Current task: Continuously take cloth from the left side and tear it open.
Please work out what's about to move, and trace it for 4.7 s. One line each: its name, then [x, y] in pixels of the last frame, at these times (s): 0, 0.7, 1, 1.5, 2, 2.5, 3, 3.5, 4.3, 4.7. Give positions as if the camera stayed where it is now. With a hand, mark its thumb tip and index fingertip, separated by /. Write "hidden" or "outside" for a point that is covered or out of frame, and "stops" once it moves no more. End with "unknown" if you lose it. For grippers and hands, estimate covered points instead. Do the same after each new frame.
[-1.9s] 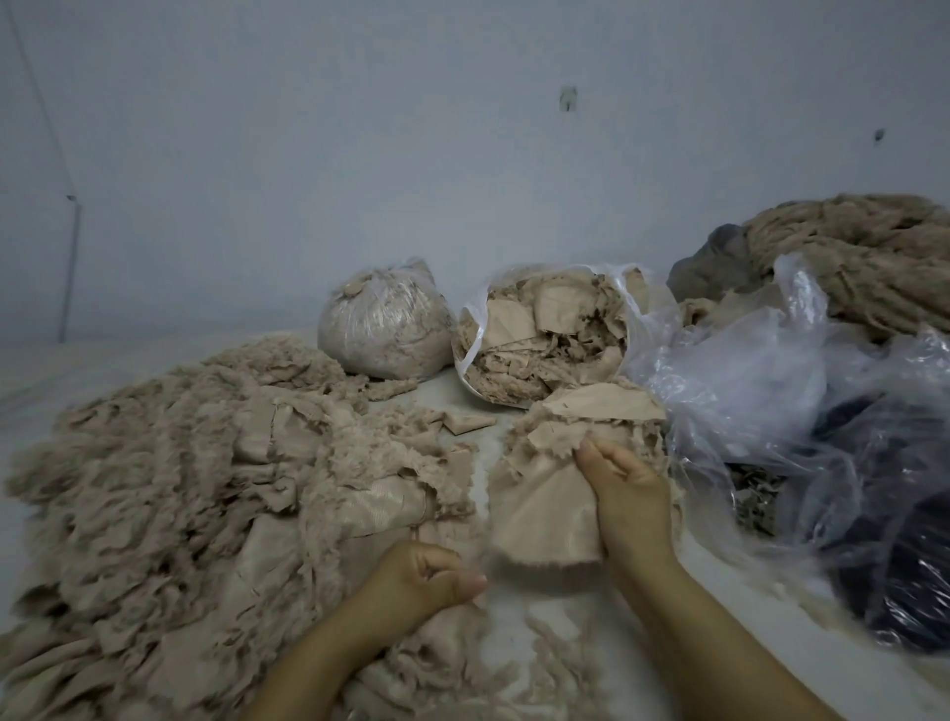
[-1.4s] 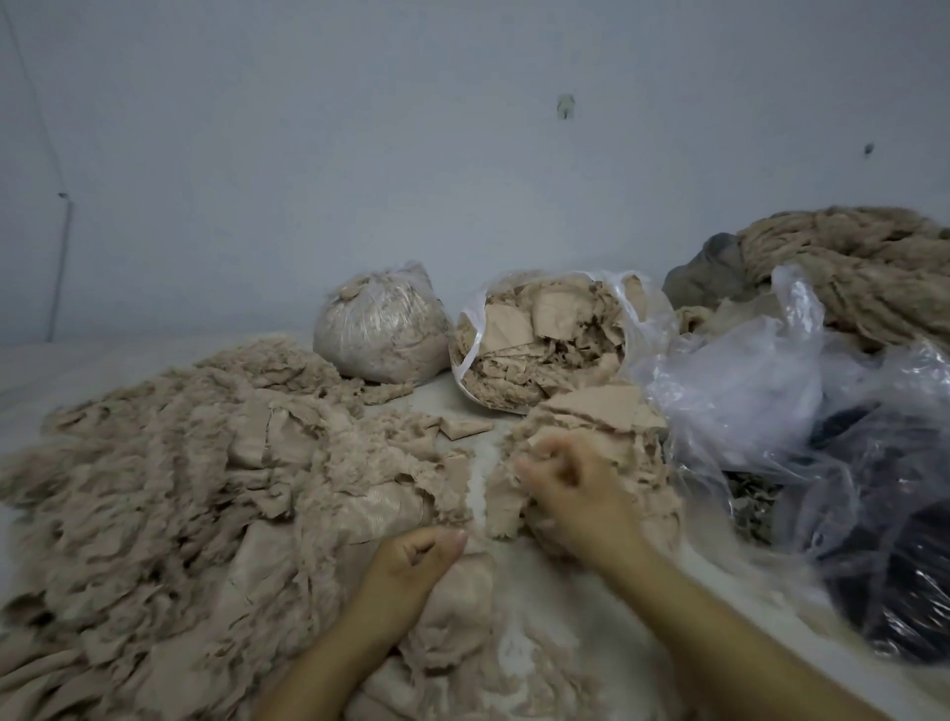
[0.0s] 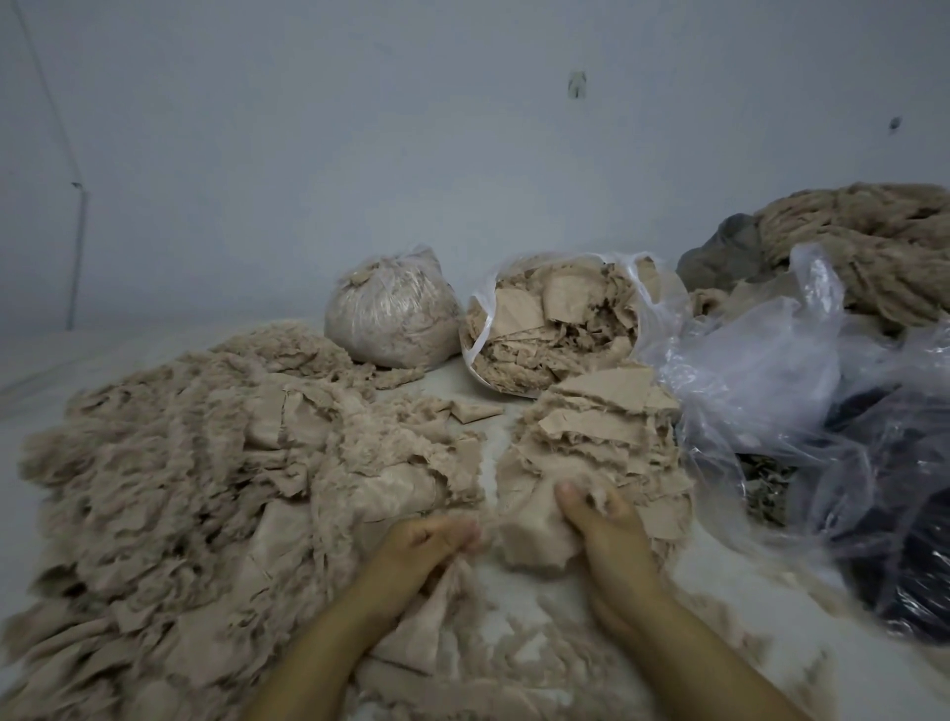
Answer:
beige cloth fragment: [537, 528] [613, 386] [613, 386] hidden hidden hidden hidden hidden hidden hidden
beige cloth fragment: [430, 612] [458, 562] [536, 469] [618, 393] [618, 393] [618, 393] [618, 393] [618, 393] [618, 393] hidden
beige cloth fragment: hidden [432, 647] [432, 647] [418, 644] [490, 579] [502, 571] [466, 553] [458, 607] [572, 495] [589, 417]
left hand: [478, 522]/[487, 536] [468, 512]/[483, 512] [453, 497]/[466, 512] [447, 513]/[464, 511] [450, 522]/[429, 536] [433, 511]/[450, 502] [446, 492]/[447, 520] [482, 515]/[483, 535] [450, 501]/[440, 541] [420, 507]/[386, 485]
right hand: [553, 482]/[550, 479] [510, 495]/[503, 494] [539, 413]/[556, 442] [428, 606]/[479, 607] [538, 511]/[552, 536] [526, 505]/[528, 517] [522, 503]/[538, 533] [472, 548]/[484, 523] [560, 448]/[554, 470] [538, 429]/[538, 436]

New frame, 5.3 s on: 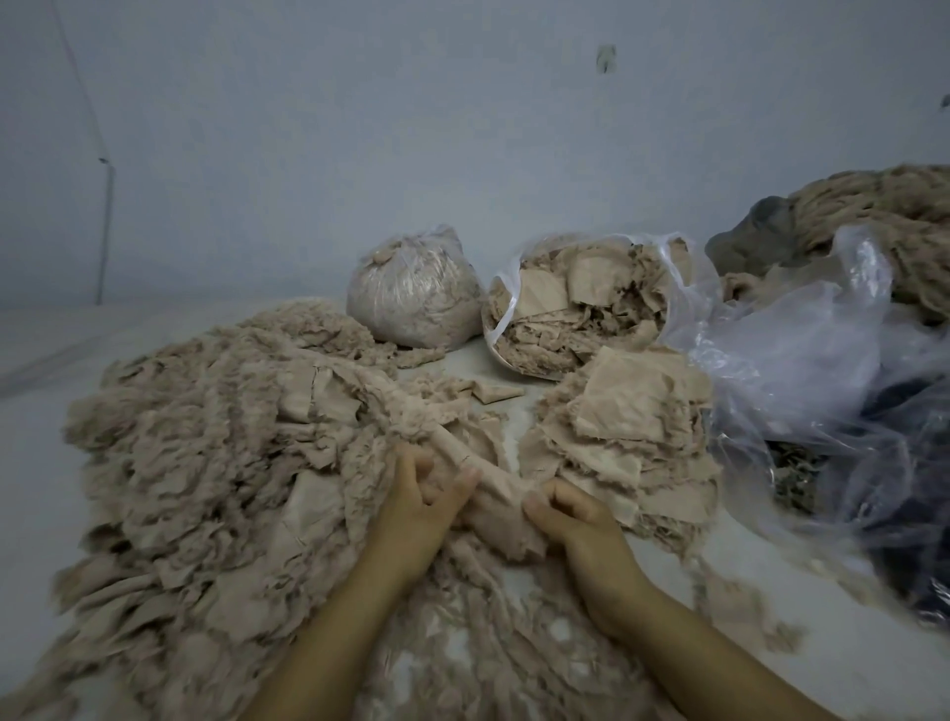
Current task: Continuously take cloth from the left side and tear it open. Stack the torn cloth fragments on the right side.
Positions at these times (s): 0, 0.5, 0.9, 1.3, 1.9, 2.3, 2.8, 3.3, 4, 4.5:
beige cloth fragment: [497, 505] [490, 516] [506, 547] [528, 533] [580, 466] [615, 383] stops
beige cloth fragment: hidden hidden hidden hidden [481, 572] [483, 560] [552, 525] [557, 496] [512, 509] [510, 561]
left hand: [476, 469]/[447, 463] [436, 473]/[421, 472] [480, 490]/[471, 521] [489, 494]/[500, 493] [488, 484]/[484, 524] [447, 468]/[463, 460] [474, 468]/[473, 451] [479, 467]/[495, 490] [490, 469]/[511, 482] [517, 478]/[521, 501]
right hand: [521, 503]/[532, 527] [511, 500]/[510, 518] [507, 520]/[499, 534] [547, 482]/[531, 489] [583, 406]/[570, 416] [478, 491]/[503, 509] [539, 475]/[542, 505] [551, 457]/[531, 464] [536, 462]/[520, 482] [510, 483]/[503, 522]

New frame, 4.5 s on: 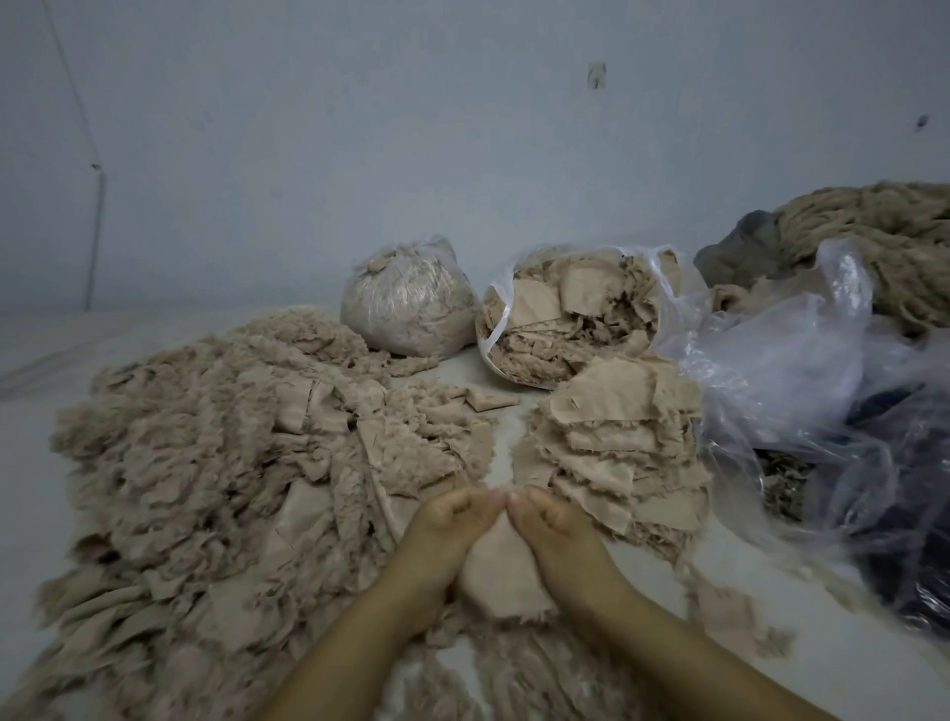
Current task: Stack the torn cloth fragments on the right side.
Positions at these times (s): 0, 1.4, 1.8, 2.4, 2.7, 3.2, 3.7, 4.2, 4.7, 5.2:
beige cloth fragment: [505, 568] [617, 392] [617, 392] [617, 392] [617, 392] [617, 392] [617, 392] [617, 392] [617, 392] hidden
beige cloth fragment: hidden [454, 545] [467, 563] [439, 572] [477, 552] [512, 541] [492, 548] [519, 530] [509, 495] [592, 371]
large frayed beige cloth: [249, 446] [257, 438] stops
left hand: [511, 485]/[515, 508] [446, 503]/[429, 472] [449, 469]/[469, 478] [431, 459]/[447, 471] [448, 465]/[456, 490] [516, 500]/[486, 464] [461, 481]/[475, 499] [505, 505]/[506, 509] [477, 494]/[485, 504] [459, 481]/[442, 493]
right hand: [504, 491]/[497, 530] [462, 511]/[481, 469] [486, 497]/[488, 524] [524, 458]/[503, 481] [485, 499]/[501, 513] [515, 481]/[497, 486] [500, 501]/[505, 497] [531, 457]/[514, 473] [538, 456]/[528, 449] [616, 320]/[620, 318]

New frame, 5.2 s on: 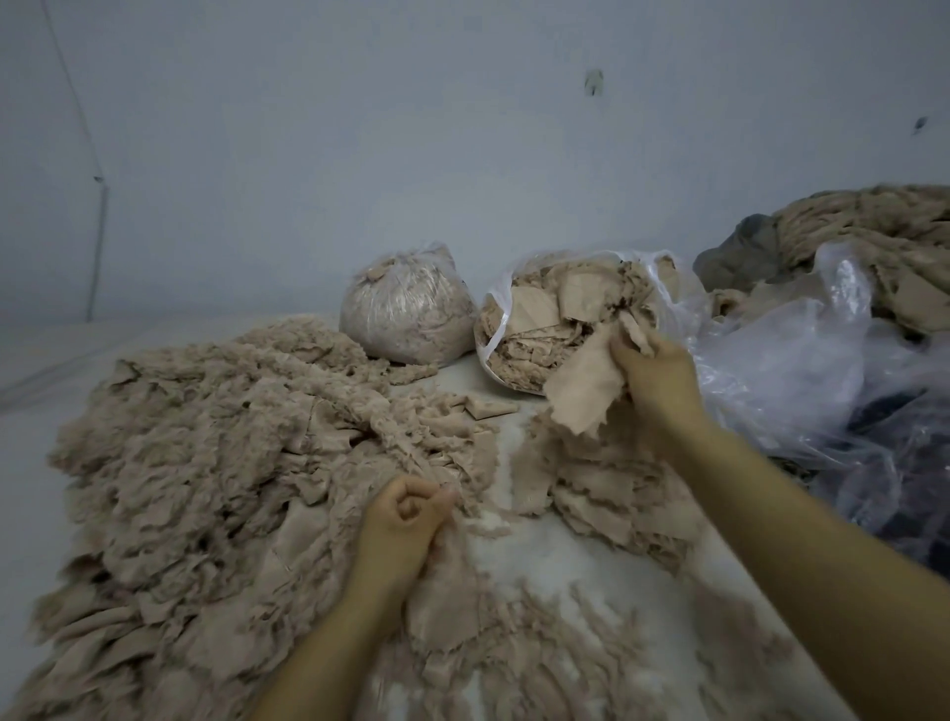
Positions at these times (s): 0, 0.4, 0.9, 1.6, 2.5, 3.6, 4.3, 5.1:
beige cloth fragment: [589, 379] [595, 398] [595, 398] [595, 398] [595, 398] hidden hidden hidden
beige cloth fragment: [442, 598] [461, 606] [478, 566] [510, 570] [472, 552] [630, 380] stops
large frayed beige cloth: [257, 444] [260, 445] [256, 446] [261, 447] [256, 449] [258, 446] [266, 427] [278, 487]
left hand: [457, 492]/[440, 504] [468, 522]/[456, 495] [386, 460]/[406, 461] [495, 487]/[450, 461] [458, 477]/[482, 488] [418, 479]/[423, 472] [365, 428]/[370, 407] [375, 586]/[381, 614]
right hand: [613, 328]/[617, 325] [450, 517]/[464, 509] [483, 503]/[509, 532] [501, 485]/[494, 515] [479, 515]/[480, 534] [435, 496]/[446, 484] [690, 453]/[710, 487] [618, 574]/[638, 590]

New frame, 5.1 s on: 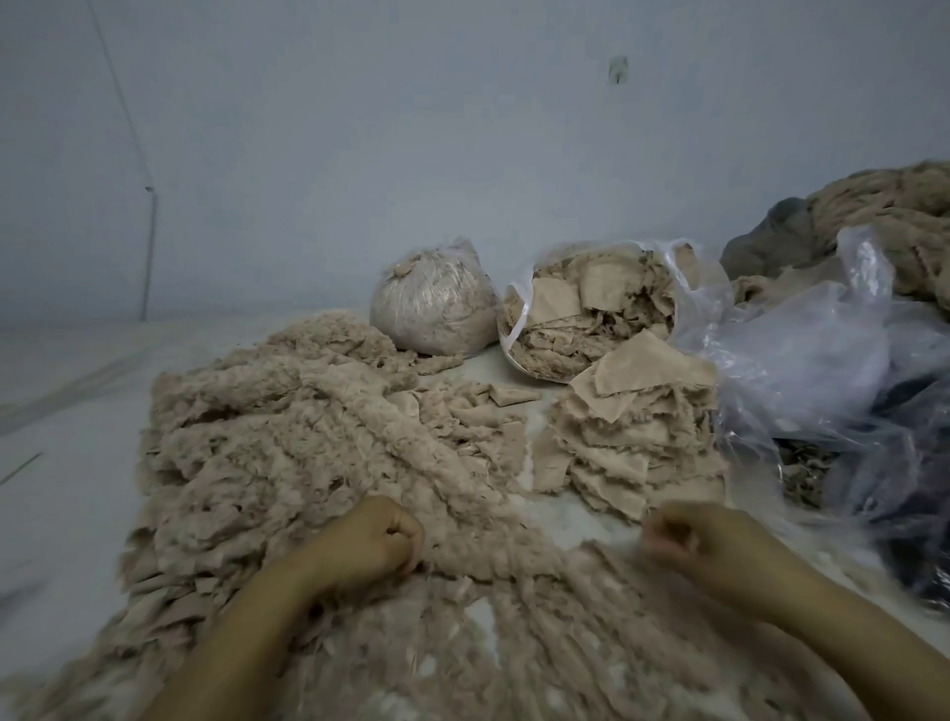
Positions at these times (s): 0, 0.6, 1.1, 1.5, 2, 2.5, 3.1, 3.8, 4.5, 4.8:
beige cloth fragment: hidden hidden hidden [505, 540] [537, 594] [556, 535] [549, 542] [532, 569] [623, 376] [643, 389]
large frayed beige cloth: [319, 461] [325, 440] [316, 442] [319, 458] [313, 463] [298, 456] stops
left hand: [405, 552]/[410, 576] [396, 471]/[419, 471] [378, 377]/[391, 379] [395, 534]/[399, 541] [479, 483]/[490, 474] [510, 570]/[499, 496] [532, 489]/[540, 512] [538, 490]/[536, 516] [478, 499]/[481, 490] [433, 475]/[434, 459]
right hand: [631, 547]/[650, 562] [560, 415]/[563, 432] [549, 489]/[594, 488] [592, 589]/[564, 572] [559, 531]/[561, 504] [603, 466]/[612, 484] [558, 482]/[550, 492] [532, 495]/[535, 510] [626, 325]/[638, 323] [469, 524]/[484, 515]

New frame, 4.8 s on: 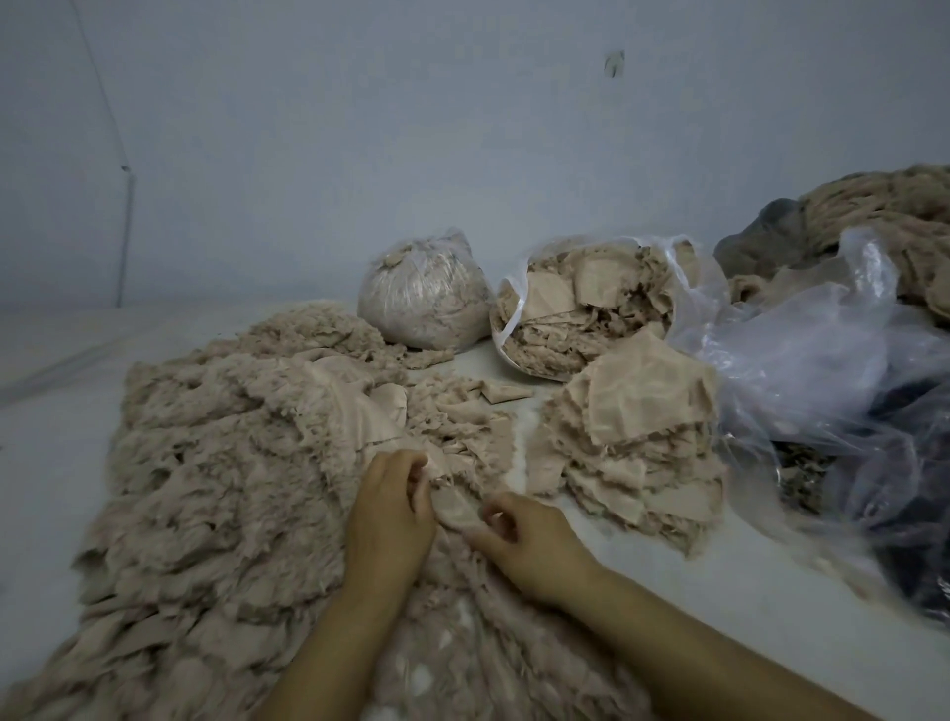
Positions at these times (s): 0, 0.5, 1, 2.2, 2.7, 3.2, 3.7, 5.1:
beige cloth fragment: [453, 505] [483, 526] [534, 501] [582, 476] [535, 530] [536, 533] [623, 383] [624, 366]
left hand: [423, 474]/[424, 457] [433, 476]/[444, 485] [411, 472]/[422, 491] [456, 485]/[459, 518] [517, 491]/[524, 500] [513, 484]/[515, 512] [594, 409]/[606, 378] [478, 512]/[484, 514]
right hand: [460, 525]/[475, 515] [528, 499]/[542, 518] [554, 459]/[557, 471] [619, 442]/[595, 442] [554, 466]/[527, 492] [557, 451]/[553, 494] [635, 359]/[646, 329] [499, 596]/[479, 548]

